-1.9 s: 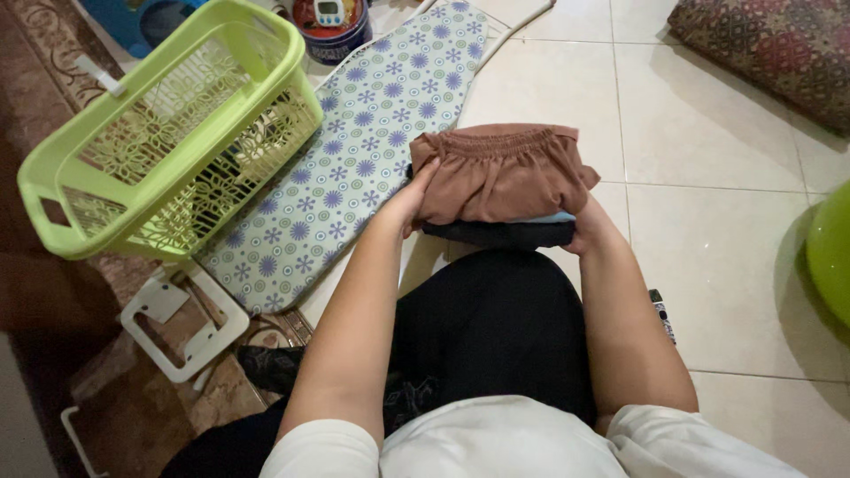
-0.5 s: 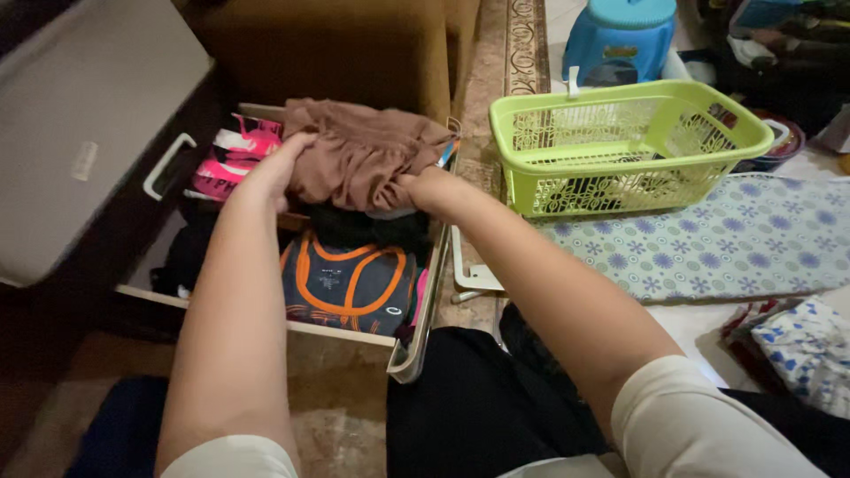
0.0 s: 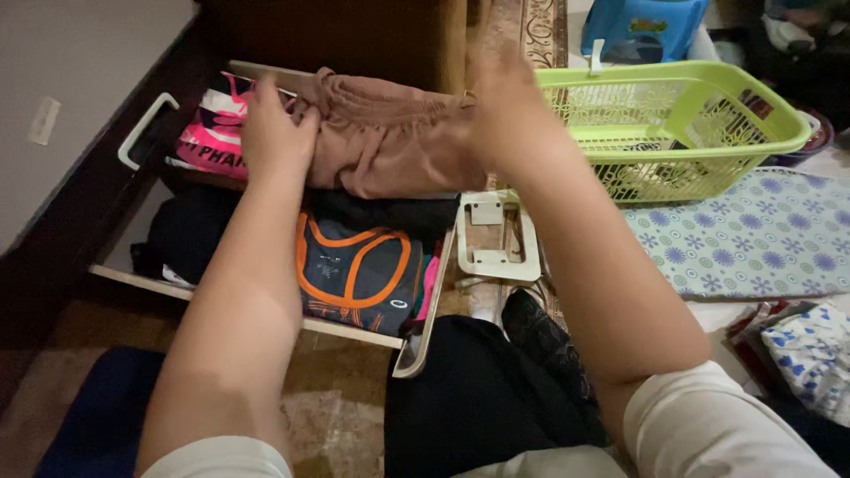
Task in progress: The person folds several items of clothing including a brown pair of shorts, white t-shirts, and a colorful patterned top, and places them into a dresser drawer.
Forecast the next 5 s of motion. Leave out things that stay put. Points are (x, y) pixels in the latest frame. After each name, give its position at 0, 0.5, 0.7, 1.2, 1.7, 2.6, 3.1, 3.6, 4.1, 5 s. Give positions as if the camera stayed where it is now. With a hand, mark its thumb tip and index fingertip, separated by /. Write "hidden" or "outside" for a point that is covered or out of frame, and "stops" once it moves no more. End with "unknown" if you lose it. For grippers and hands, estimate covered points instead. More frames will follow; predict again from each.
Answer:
brown shorts: (392, 137) (371, 147) (373, 150) (360, 147) (351, 183) (348, 282) (262, 347) stops
folded clothes stack with bright blue top: (392, 207) hidden hidden hidden (383, 147) stops
white and blue patterned garment folded with a gray one: (813, 356) (813, 356) (813, 356) (813, 356) (813, 356) (813, 356) (813, 356) (800, 378) (809, 383) outside
left hand: (312, 111)/(283, 85) (375, 150)/(355, 105) (380, 152)/(363, 117) (345, 189)/(345, 105) (285, 209)/(327, 185) (309, 289)/(304, 227) (710, 410)/(710, 389) (770, 388)/(734, 343) (755, 362)/(719, 367) outside
right hand: (431, 147)/(466, 70) (378, 194)/(397, 130) (386, 194)/(399, 132) (384, 206)/(375, 129) (374, 238)/(349, 202) (372, 306)/(397, 272) outside outside (788, 413)/(844, 365) outside

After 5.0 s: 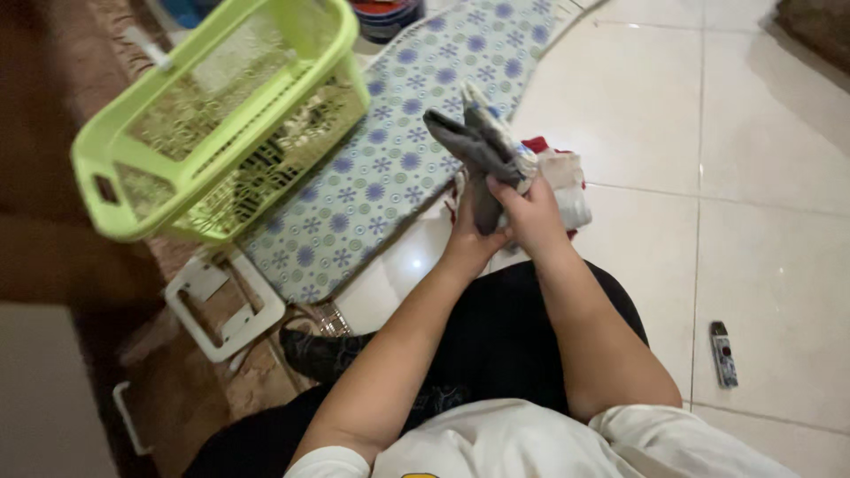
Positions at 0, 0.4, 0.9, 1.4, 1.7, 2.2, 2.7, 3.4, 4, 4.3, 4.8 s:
white and blue patterned garment folded with a gray one: (489, 149) (346, 314) outside outside outside outside outside stops
folded white and dark red clothes: (555, 189) (555, 189) (555, 189) (555, 189) (555, 189) (555, 189) (555, 189) (555, 189) (522, 200) (529, 203) (342, 283)
left hand: (508, 228)/(475, 169) (350, 354)/(340, 309) outside outside outside outside outside (416, 288)/(404, 271) (487, 205)/(463, 211) (494, 216)/(478, 208) (265, 388)/(243, 345)
right hand: (493, 180)/(498, 151) (370, 336)/(364, 271) outside outside outside outside outside (601, 201)/(628, 200) (560, 194)/(564, 208) (575, 193)/(564, 196) (435, 229)/(415, 209)

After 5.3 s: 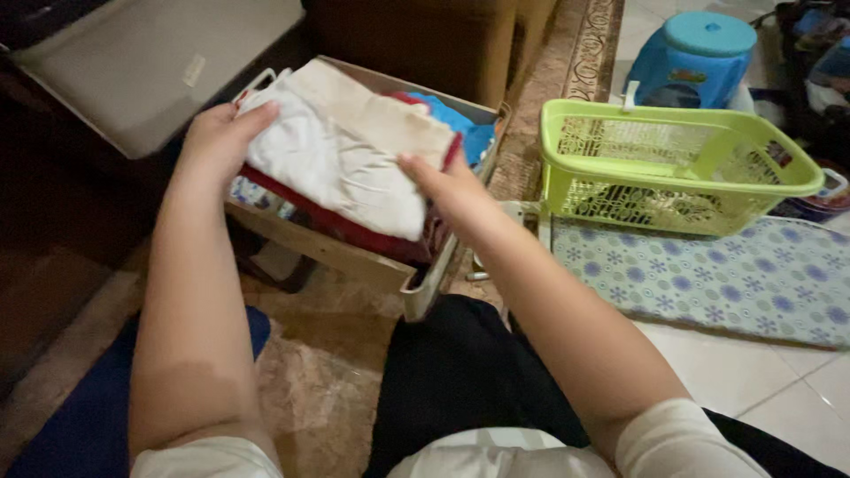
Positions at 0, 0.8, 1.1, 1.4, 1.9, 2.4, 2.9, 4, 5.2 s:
folded white and dark red clothes: (348, 157) (315, 168) (307, 170) (302, 181) (267, 180) (293, 166) stops
cream shirt with black print: (624, 197) (624, 197) (624, 197) (624, 197) (624, 197) (624, 197) (647, 203) (740, 157) (416, 185)
left hand: (277, 111)/(273, 119) (258, 134)/(239, 128) (291, 139)/(249, 114) (308, 145)/(279, 130) (340, 151)/(289, 132) (617, 168)/(618, 164) (657, 195)/(650, 186) (750, 129)/(753, 120) (381, 186)/(355, 162)
right hand: (405, 159)/(421, 132) (335, 171)/(363, 142) (322, 174)/(373, 144) (312, 171)/(334, 149) (457, 176)/(455, 157) (697, 293)/(682, 284) (720, 287)/(686, 272) (726, 250)/(671, 231) (457, 137)/(457, 131)

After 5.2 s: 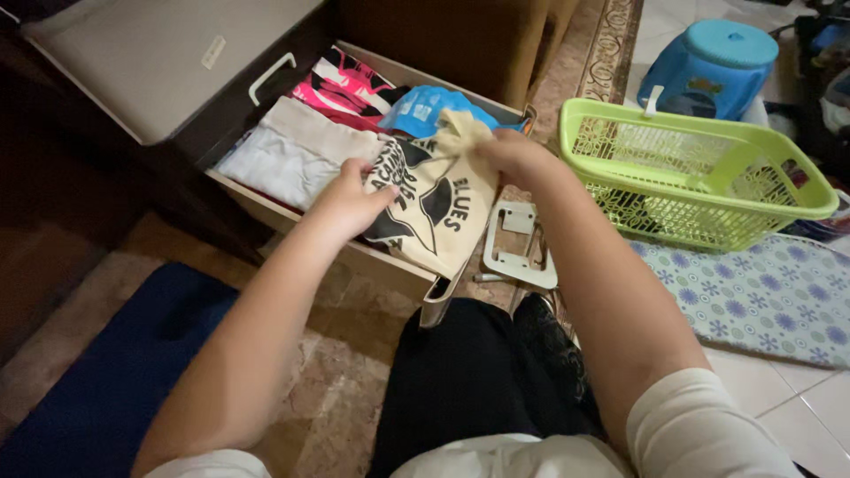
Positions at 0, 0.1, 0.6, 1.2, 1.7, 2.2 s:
cream shirt with black print: (428, 193) (429, 196) (426, 208) (420, 217) (406, 204) (420, 195)
left hand: (395, 195)/(367, 167) (388, 192)/(360, 171) (434, 272)/(395, 188) (374, 206)/(327, 136) (350, 189)/(299, 113) (435, 216)/(408, 161)
right hand: (475, 145)/(474, 138) (488, 141)/(498, 123) (443, 172)/(463, 156) (381, 209)/(369, 148) (368, 193)/(368, 133) (424, 188)/(451, 147)

